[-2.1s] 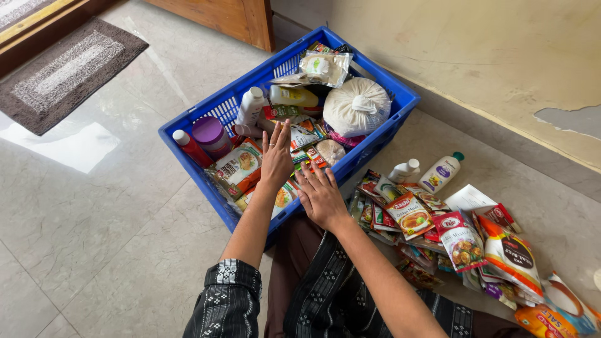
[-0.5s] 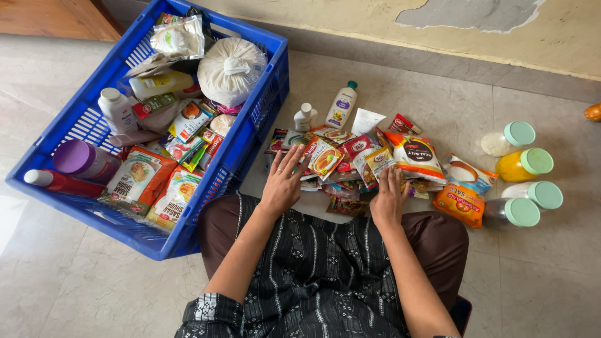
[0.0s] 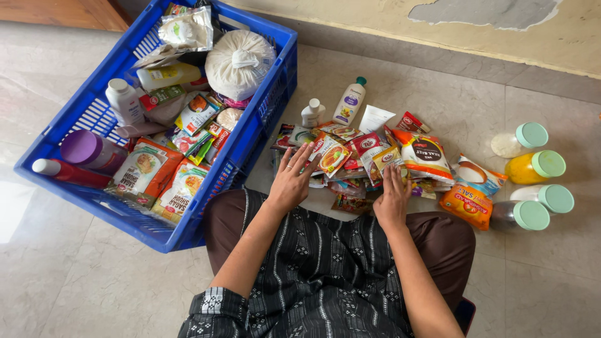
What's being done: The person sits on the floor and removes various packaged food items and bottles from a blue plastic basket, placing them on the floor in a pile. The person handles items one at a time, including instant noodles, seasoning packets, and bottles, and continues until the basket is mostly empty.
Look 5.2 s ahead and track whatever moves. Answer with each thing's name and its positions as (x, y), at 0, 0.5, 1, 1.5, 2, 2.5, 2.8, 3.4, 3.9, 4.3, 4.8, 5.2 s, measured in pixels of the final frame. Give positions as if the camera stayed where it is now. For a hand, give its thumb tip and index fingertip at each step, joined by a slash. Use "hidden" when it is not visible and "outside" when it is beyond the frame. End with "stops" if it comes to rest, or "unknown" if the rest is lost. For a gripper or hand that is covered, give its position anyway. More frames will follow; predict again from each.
white and blue fish fry masala packet: (199, 112) (199, 112) (199, 112) (199, 112) (192, 107) (169, 105) (169, 99) (326, 154) (361, 155) (360, 156) (363, 161) (363, 161)
left hand: (305, 175)/(320, 155) (302, 168)/(303, 164) (194, 145)/(189, 140) (209, 147)/(204, 129) (211, 139)/(193, 122) (194, 129)/(178, 104) (190, 132)/(174, 104) (317, 185)/(322, 158) (319, 183)/(317, 152) (315, 181)/(309, 149) (297, 168)/(301, 146) (204, 126)/(202, 110)
right hand: (386, 195)/(389, 165) (346, 184)/(345, 173) (225, 182)/(220, 158) (216, 180)/(209, 156) (217, 181)/(209, 156) (219, 182)/(212, 157) (231, 180)/(232, 146) (336, 177)/(337, 159) (350, 186)/(357, 164) (345, 187)/(357, 163) (292, 177)/(302, 148) (227, 172)/(221, 145)

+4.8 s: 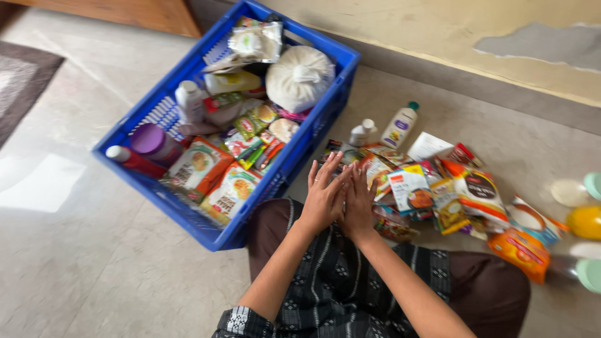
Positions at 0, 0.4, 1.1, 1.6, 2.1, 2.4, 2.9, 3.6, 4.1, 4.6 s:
green Aachi garam masala packet: (255, 121) (255, 121) (255, 121) (248, 119) (242, 115) (245, 95) (372, 175) (446, 191) (443, 196) (443, 196)
left hand: (342, 187)/(349, 165) (256, 133)/(256, 118) (258, 151)/(253, 136) (259, 147)/(248, 134) (254, 140)/(244, 118) (257, 132)/(242, 105) (350, 206)/(358, 175) (345, 188)/(354, 173) (349, 193)/(356, 178) (350, 195)/(356, 179)
right hand: (333, 195)/(348, 167) (271, 180)/(270, 154) (263, 184)/(262, 163) (265, 187)/(264, 166) (265, 187)/(262, 165) (284, 185)/(300, 152) (368, 186)/(385, 164) (436, 223)/(436, 191) (442, 226)/(435, 202) (449, 224)/(447, 200)

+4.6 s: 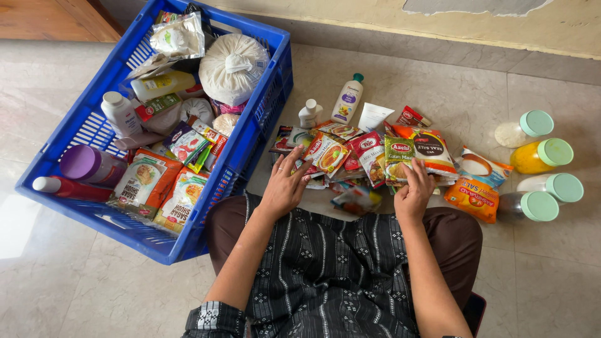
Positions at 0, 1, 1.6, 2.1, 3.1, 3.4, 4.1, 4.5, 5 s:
purple and white packet: (185, 143) (185, 143) (185, 143) (184, 140) (237, 106) (302, 145) (352, 156) (350, 155) (347, 152)
left hand: (308, 177)/(311, 161) (284, 161)/(287, 158) (184, 141)/(184, 140) (203, 167)/(200, 160) (239, 157)/(234, 137) (293, 180)/(299, 159) (292, 180)/(300, 153) stops
right hand: (410, 186)/(404, 164) (342, 181)/(333, 166) (238, 185)/(212, 165) (233, 184)/(209, 169) (274, 174)/(276, 145) (310, 166)/(314, 145) (361, 183)/(354, 169) (359, 182)/(356, 165) (342, 183)/(342, 162)

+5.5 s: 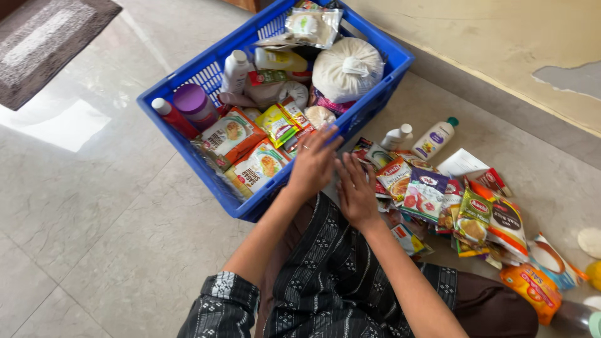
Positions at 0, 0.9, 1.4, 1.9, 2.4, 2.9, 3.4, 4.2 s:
bright yellow packet: (277, 125) (277, 125) (269, 115) (261, 81) (329, 107) (433, 177) (463, 214) (466, 213)
left hand: (332, 157)/(339, 140) (291, 155)/(284, 140) (284, 148)/(277, 129) (267, 125)/(264, 102) (311, 144)/(319, 132) (388, 203)/(409, 188) (376, 201)/(400, 188) (374, 201)/(399, 181)
right hand: (339, 184)/(338, 161) (291, 173)/(285, 156) (292, 172)/(285, 155) (296, 176)/(290, 155) (357, 186)/(357, 173) (450, 200)/(443, 179) (466, 222)/(485, 214) (465, 232)/(470, 223)

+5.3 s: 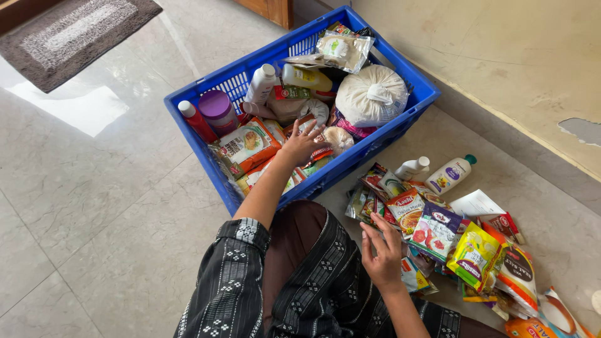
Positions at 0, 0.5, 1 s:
red and white spice packet: (315, 146) (305, 149) (366, 135)
left hand: (309, 154)/(329, 140) (307, 144)/(320, 133) (364, 119)/(358, 110)
right hand: (365, 233)/(363, 223) (390, 251)/(389, 241) unknown

